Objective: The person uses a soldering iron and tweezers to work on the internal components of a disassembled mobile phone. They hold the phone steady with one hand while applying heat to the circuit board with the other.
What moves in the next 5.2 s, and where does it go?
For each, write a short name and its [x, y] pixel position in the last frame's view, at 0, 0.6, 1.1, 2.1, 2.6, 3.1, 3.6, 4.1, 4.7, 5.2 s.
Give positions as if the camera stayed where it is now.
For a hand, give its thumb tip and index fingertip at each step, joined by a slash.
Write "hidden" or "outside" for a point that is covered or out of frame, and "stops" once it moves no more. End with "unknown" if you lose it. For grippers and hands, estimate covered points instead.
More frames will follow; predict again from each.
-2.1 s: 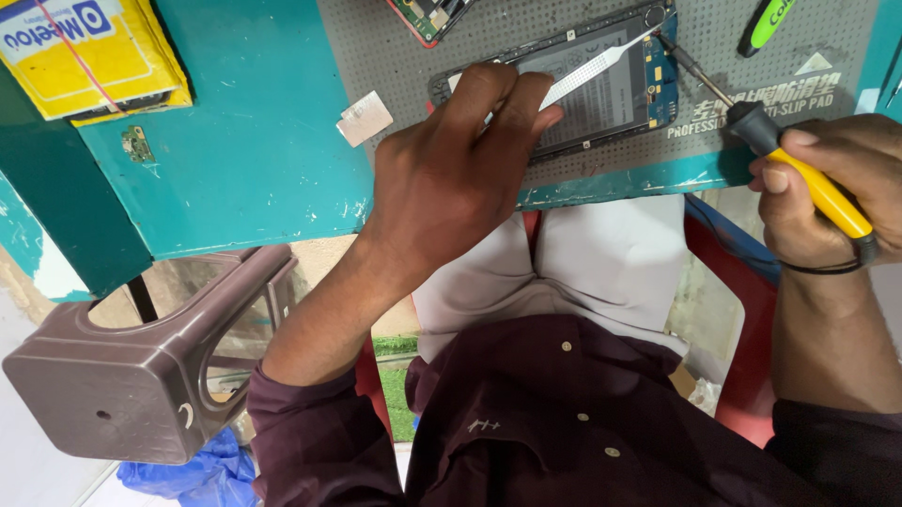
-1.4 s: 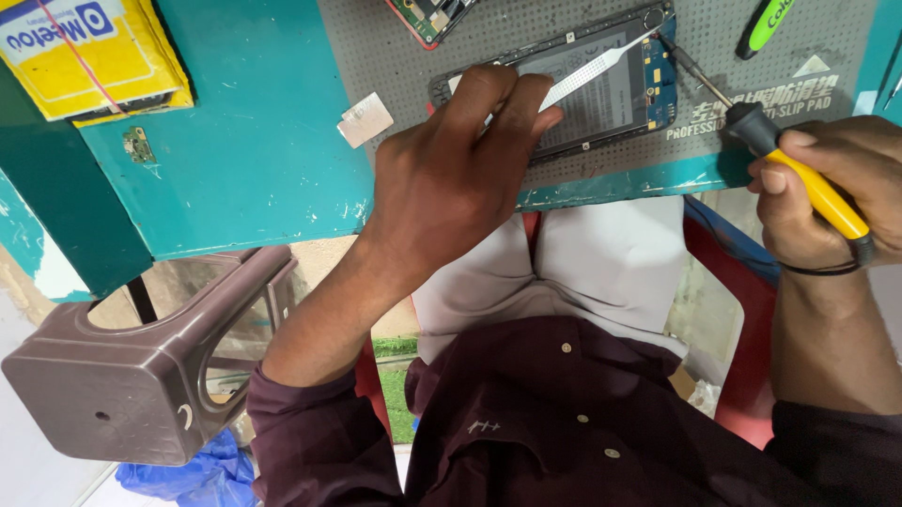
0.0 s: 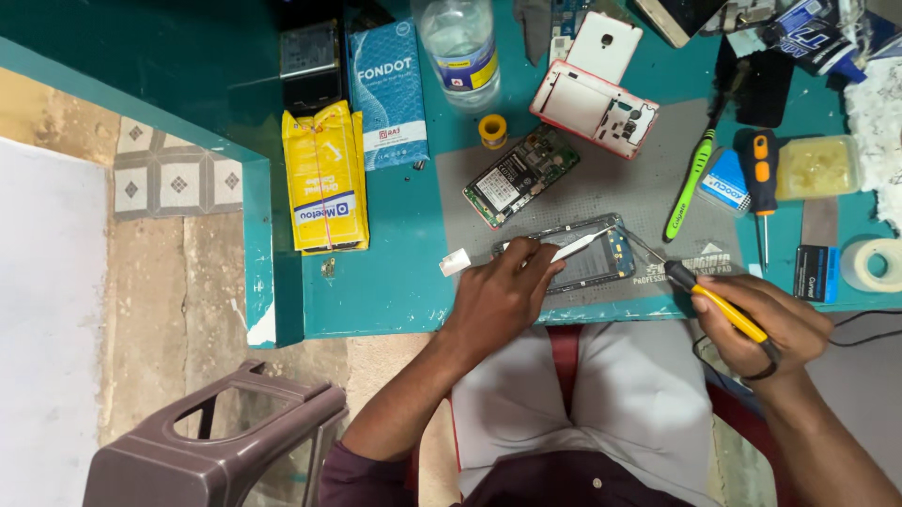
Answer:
yellow and black soldering iron: [699, 290] [712, 304] [718, 316] stops
right hand: [700, 291]/[711, 276] [713, 300]/[729, 290] [712, 314]/[729, 301] [723, 324]/[736, 309] stops

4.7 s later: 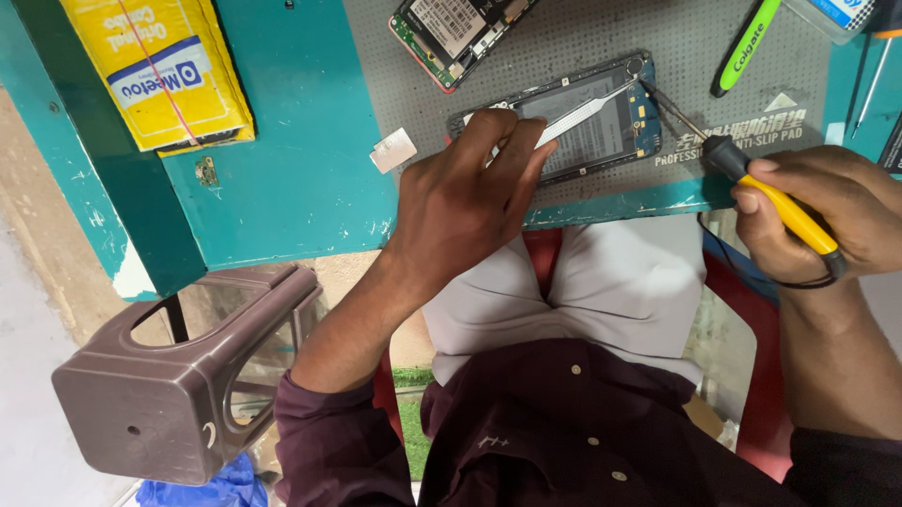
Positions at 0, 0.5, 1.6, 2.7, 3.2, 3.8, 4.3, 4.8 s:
yellow and black soldering iron: [746, 179] [746, 177] [746, 178] [749, 177] [759, 175] [769, 162] [766, 151] [758, 150]
silver metal tweezers: [561, 125] [562, 122] [562, 121] [563, 121] [562, 120] [555, 116] [550, 111] [540, 94]
left hand: [548, 151]/[534, 125] [550, 146]/[536, 124] [548, 145]/[534, 125] [550, 145]/[535, 125] [551, 143]/[534, 123] [546, 143]/[531, 113] [539, 135]/[525, 100] [525, 123]/[517, 90]
right hand: [739, 187]/[760, 168] [738, 184]/[761, 168] [739, 181]/[761, 170] [741, 183]/[765, 168] [755, 184]/[778, 170] [766, 172]/[788, 153] [754, 171]/[780, 139] [747, 164]/[777, 136]

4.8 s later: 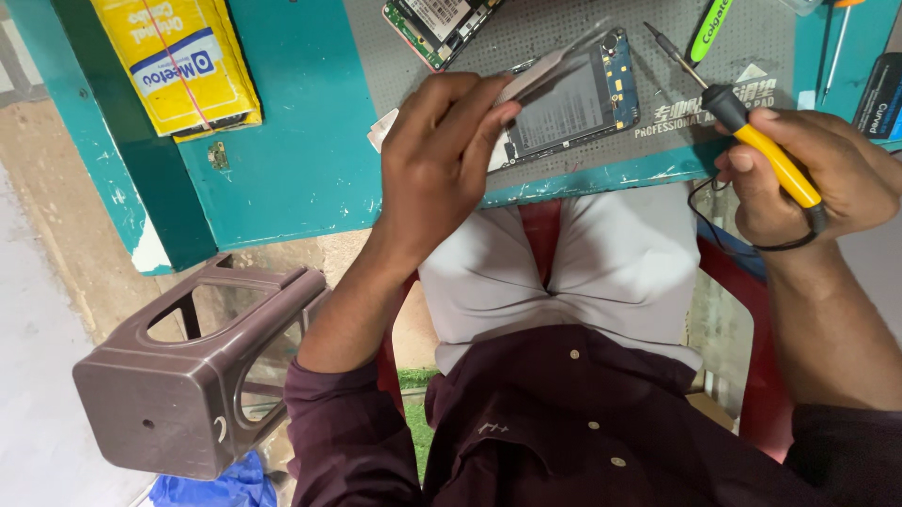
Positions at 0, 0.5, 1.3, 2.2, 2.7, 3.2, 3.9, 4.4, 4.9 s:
yellow and black soldering iron: [743, 131] [776, 118] [780, 118] [754, 128] stops
silver metal tweezers: [527, 79] [496, 73] [447, 65] [519, 88] [536, 111] [533, 123] [531, 122] [528, 115] [514, 80]
left hand: [514, 107]/[505, 76] [454, 68]/[464, 51] [466, 76]/[469, 52] [518, 112]/[510, 77] [535, 130]/[525, 94] [526, 134]/[521, 114] [521, 134]/[516, 114] [523, 130]/[515, 106] [508, 106]/[499, 75]
right hand: [732, 144]/[760, 116] [772, 142]/[784, 108] [780, 146]/[790, 110] [753, 152]/[777, 125] [753, 150]/[777, 125] [749, 151]/[774, 126] [746, 147]/[767, 124] [743, 143]/[770, 120] [749, 146]/[775, 123]

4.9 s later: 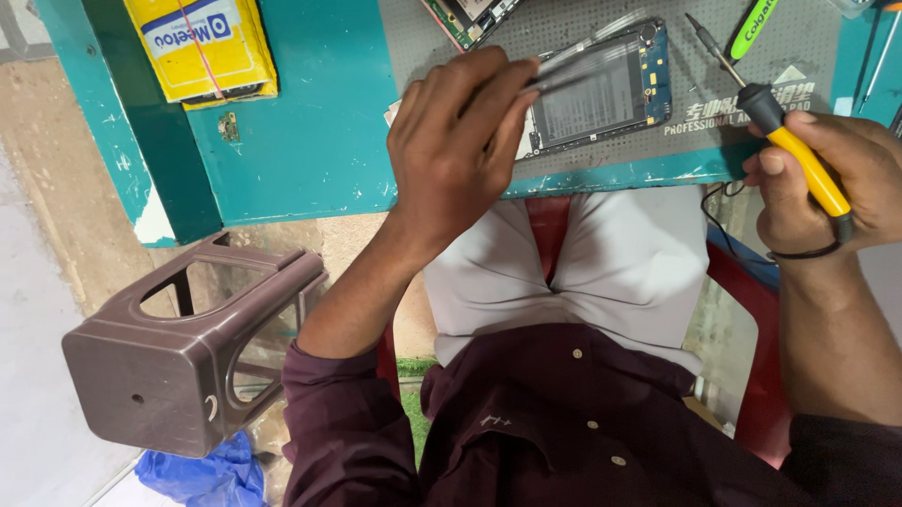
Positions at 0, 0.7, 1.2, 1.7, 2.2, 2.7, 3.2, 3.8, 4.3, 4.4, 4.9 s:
yellow and black soldering iron: [777, 134] [778, 134] [771, 135] [762, 137] [756, 135] [755, 134] [753, 132] [753, 122] [757, 118] [757, 119] [758, 126]
silver metal tweezers: [552, 66] [518, 47] [529, 41] [535, 37] [536, 29] stops
left hand: [533, 94]/[527, 62] [466, 84]/[499, 34] [515, 83]/[509, 46] [537, 95]/[516, 52] [540, 97]/[519, 51] [566, 116]/[521, 51] [587, 156]/[533, 47] [589, 146]/[530, 38] [592, 141]/[541, 33] [590, 140]/[543, 34] [589, 146]/[544, 41]
right hand: [769, 152]/[798, 131] [774, 155]/[799, 132] [764, 151]/[787, 129] [755, 145]/[778, 118] [744, 140]/[778, 117] [742, 138]/[773, 115] [743, 137]/[772, 116] [746, 124]/[776, 102] [755, 127]/[776, 106] [754, 129]/[774, 108] [749, 137]/[775, 114]

